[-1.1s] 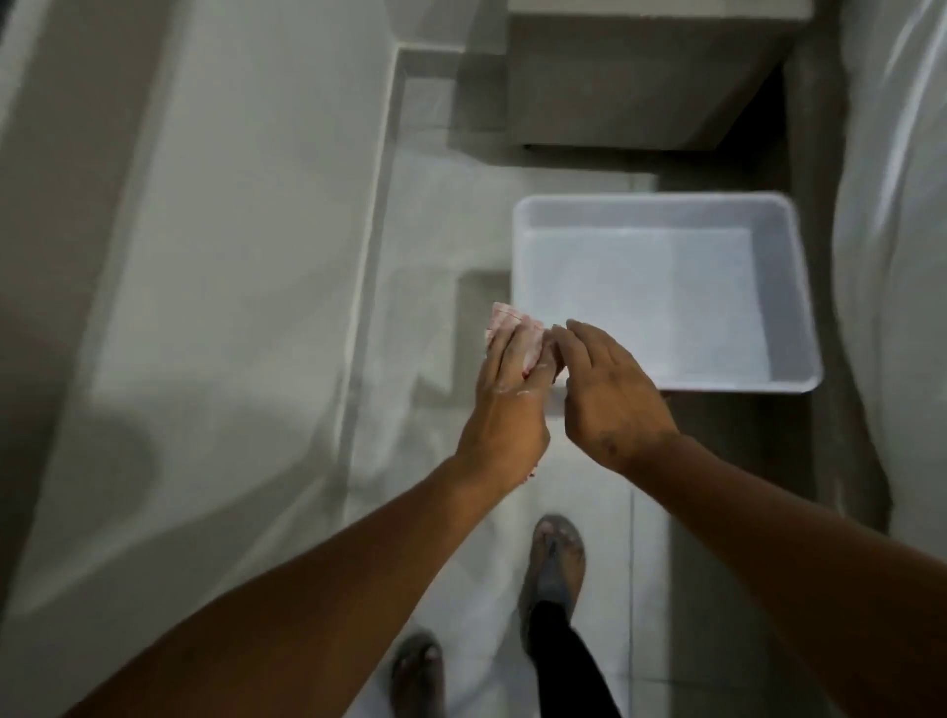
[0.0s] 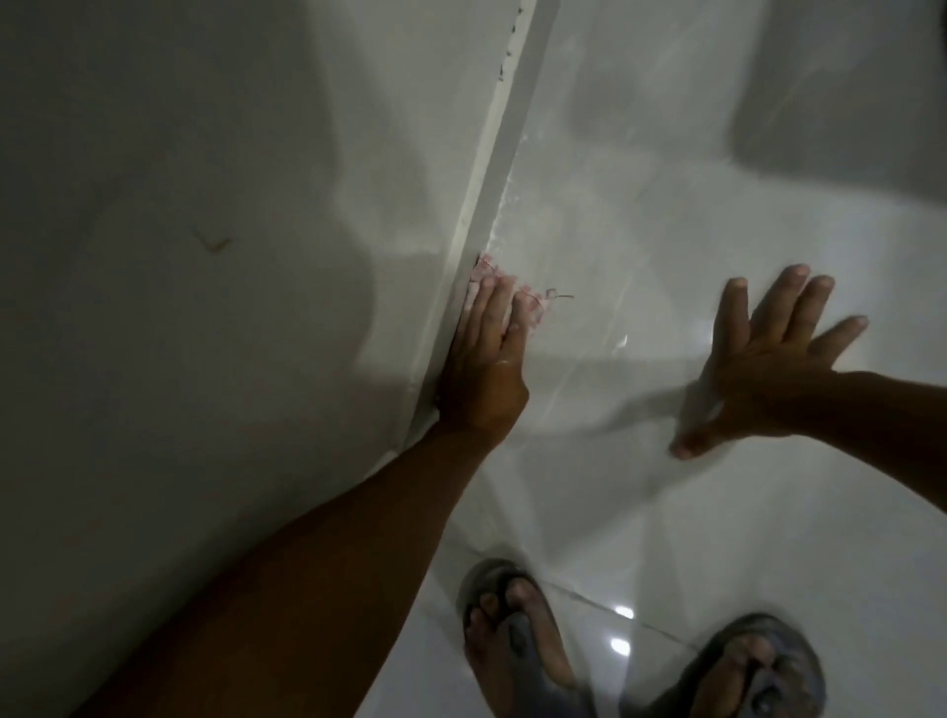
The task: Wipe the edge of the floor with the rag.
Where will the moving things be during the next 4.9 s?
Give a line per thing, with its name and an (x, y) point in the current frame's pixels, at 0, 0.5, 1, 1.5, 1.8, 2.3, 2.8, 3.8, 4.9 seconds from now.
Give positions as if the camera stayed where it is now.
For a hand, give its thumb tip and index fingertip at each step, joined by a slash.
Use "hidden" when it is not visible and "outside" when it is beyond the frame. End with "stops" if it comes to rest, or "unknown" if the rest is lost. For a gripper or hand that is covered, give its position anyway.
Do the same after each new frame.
pink and white rag: (503, 296) (513, 270) (502, 294) (516, 264) (565, 102) (516, 252) (592, 19) (566, 76) (485, 358)
left hand: (487, 350)/(515, 298) (498, 320)/(524, 272) (507, 330)/(522, 289) (506, 310)/(529, 259) (567, 154)/(583, 98) (511, 299)/(528, 257) (590, 86)/(621, 12) (560, 129)/(590, 59) (518, 403)/(497, 350)
right hand: (669, 464)/(743, 282) (661, 451)/(748, 272) (683, 351)/(739, 263) (690, 351)/(746, 262) (691, 350)/(744, 264) stops

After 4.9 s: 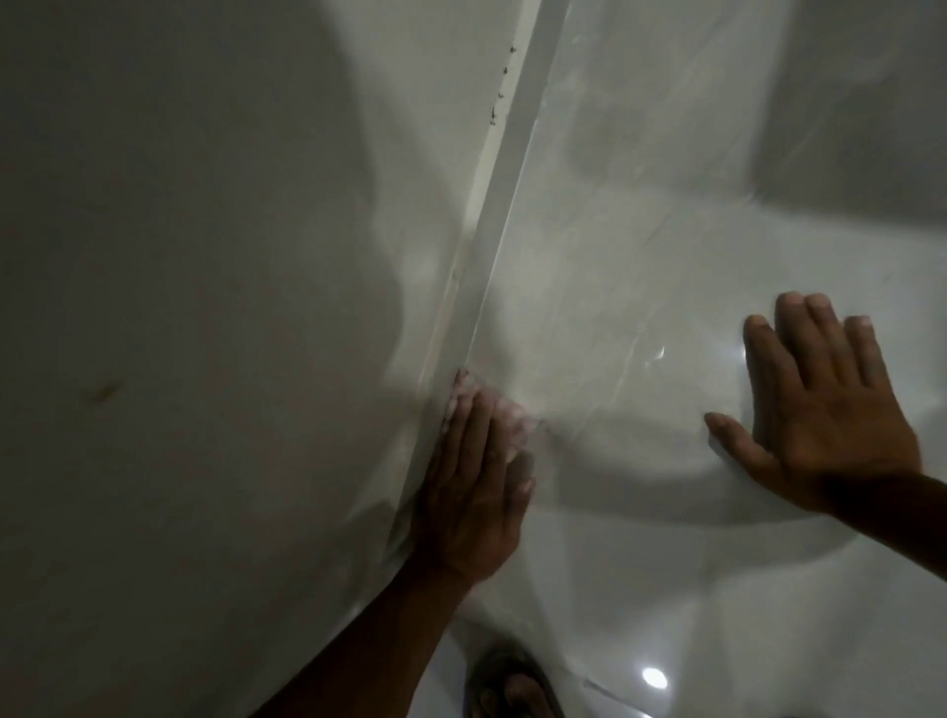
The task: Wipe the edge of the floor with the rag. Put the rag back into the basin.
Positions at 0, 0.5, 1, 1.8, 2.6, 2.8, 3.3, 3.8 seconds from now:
pink and white rag: (485, 416) (573, 110) outside (497, 334) (601, 6) (579, 80) (480, 418) hidden
left hand: (522, 466)/(499, 406) (575, 173)/(591, 99) (611, 40)/outside (491, 387)/(521, 340) (591, 78)/(641, 11) (562, 146)/(594, 98) (480, 465)/(514, 431) unknown

